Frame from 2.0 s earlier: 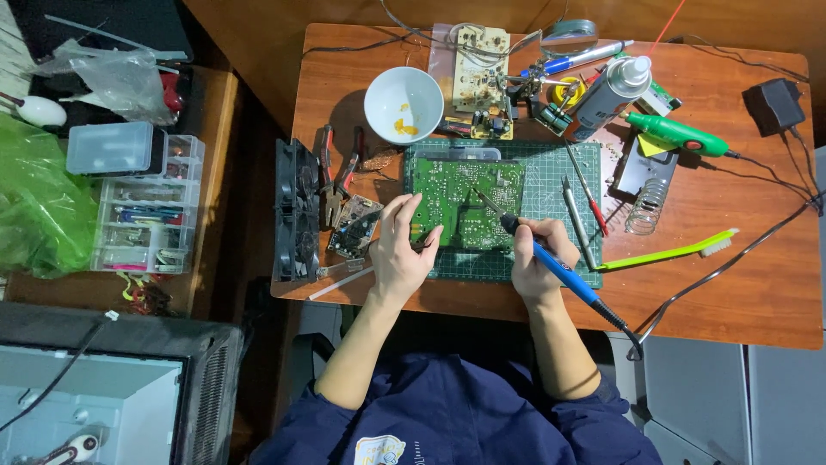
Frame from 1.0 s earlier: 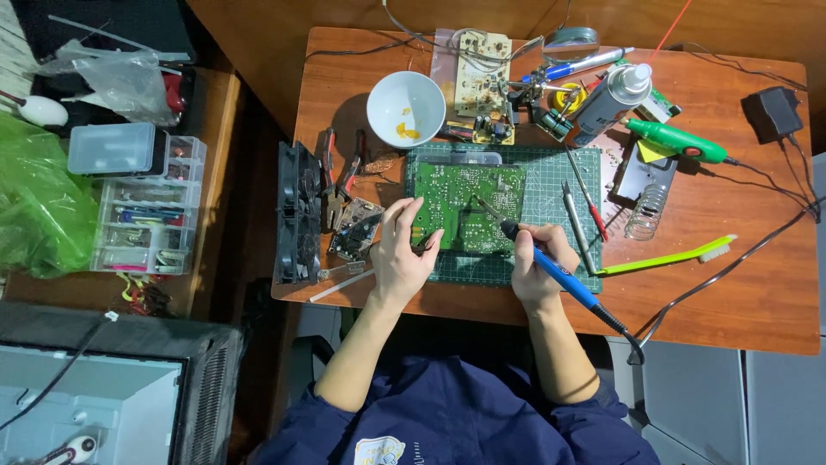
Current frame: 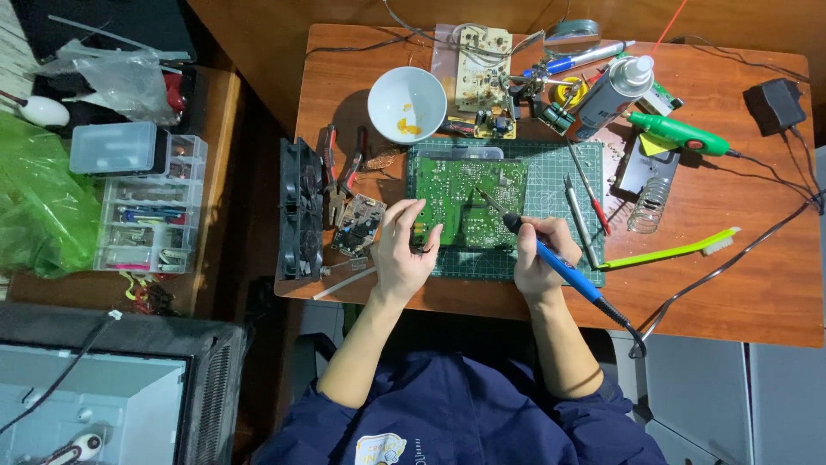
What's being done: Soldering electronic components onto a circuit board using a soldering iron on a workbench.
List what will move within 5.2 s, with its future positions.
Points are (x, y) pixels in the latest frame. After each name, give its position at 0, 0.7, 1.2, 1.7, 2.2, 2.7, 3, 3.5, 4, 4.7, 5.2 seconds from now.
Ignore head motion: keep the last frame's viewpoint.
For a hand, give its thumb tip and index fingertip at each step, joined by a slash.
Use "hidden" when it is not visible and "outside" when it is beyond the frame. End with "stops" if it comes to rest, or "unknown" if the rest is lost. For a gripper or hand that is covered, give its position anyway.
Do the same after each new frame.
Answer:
blue soldering iron: (558, 264) (568, 272) (574, 269) (562, 261) (561, 260) (563, 261) (565, 261) (564, 263) (564, 262) (566, 260) (581, 260)
black tweezers: (421, 244) (420, 253) (429, 247) (424, 244) (424, 245) (424, 246) (424, 246) (422, 246) (422, 247) (423, 247) (453, 243)
left hand: (439, 224)/(424, 200) (441, 233)/(437, 234) (452, 244)/(431, 238) (446, 232)/(432, 237) (443, 231)/(432, 237) (443, 230)/(432, 237) (442, 230)/(432, 237) (442, 231)/(432, 237) (441, 233)/(431, 240) (444, 233)/(433, 240) (437, 244)/(427, 221)
right hand: (528, 223)/(524, 228) (551, 232)/(544, 233) (556, 230)/(547, 234) (538, 220)/(530, 228) (538, 221)/(530, 229) (538, 221)/(531, 228) (540, 220)/(532, 227) (539, 223)/(531, 230) (541, 221)/(533, 229) (536, 221)/(531, 231) (555, 218)/(547, 224)

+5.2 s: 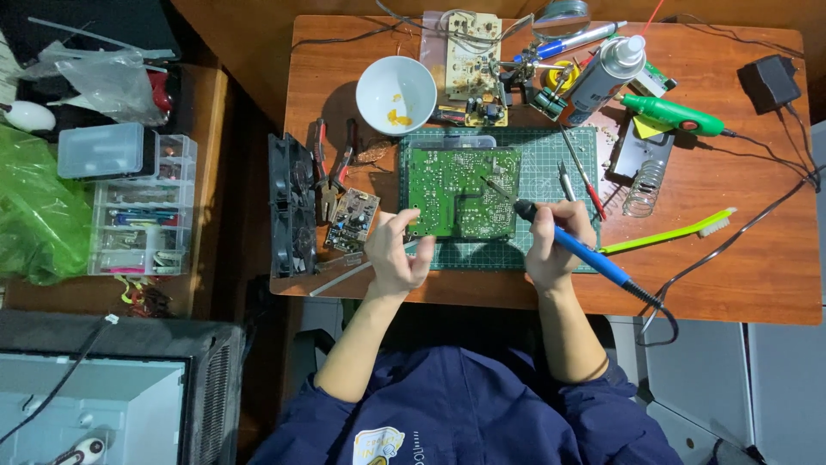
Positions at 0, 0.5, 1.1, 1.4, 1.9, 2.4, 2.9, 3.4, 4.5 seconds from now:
blue soldering iron: (576, 247) (628, 219) (630, 218) (629, 214) (625, 208) (620, 214) (631, 214) (613, 212) (570, 247)
black tweezers: (446, 234) (477, 229) (523, 230) (535, 231) (538, 227) (536, 225) (516, 224) (449, 194) (455, 192)
left hand: (430, 236)/(419, 213) (477, 226)/(479, 221) (519, 238)/(517, 230) (531, 239)/(533, 231) (533, 238)/(531, 227) (528, 235)/(533, 224) (499, 241)/(505, 236) (440, 202)/(449, 196) (446, 200)/(453, 192)
right hand: (548, 206)/(541, 212) (591, 174)/(587, 195) (596, 183)/(589, 198) (595, 176)/(593, 182) (587, 181)/(581, 181) (585, 186)/(584, 176) (603, 183)/(589, 176) (613, 189)/(564, 174) (527, 208)/(533, 208)

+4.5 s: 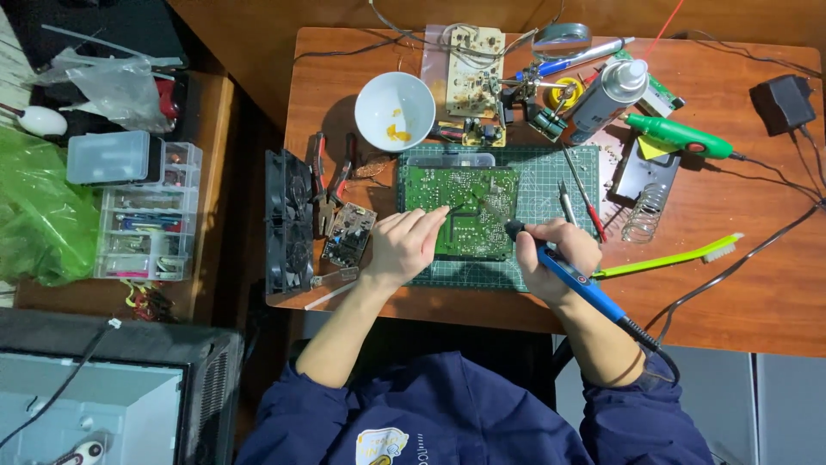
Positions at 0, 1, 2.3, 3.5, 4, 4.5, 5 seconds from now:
blue soldering iron: (565, 273) (577, 260) (569, 250) stops
right hand: (523, 231)/(530, 230) (535, 217)/(541, 225) (533, 212)/(535, 226) (529, 213)/(533, 229) stops

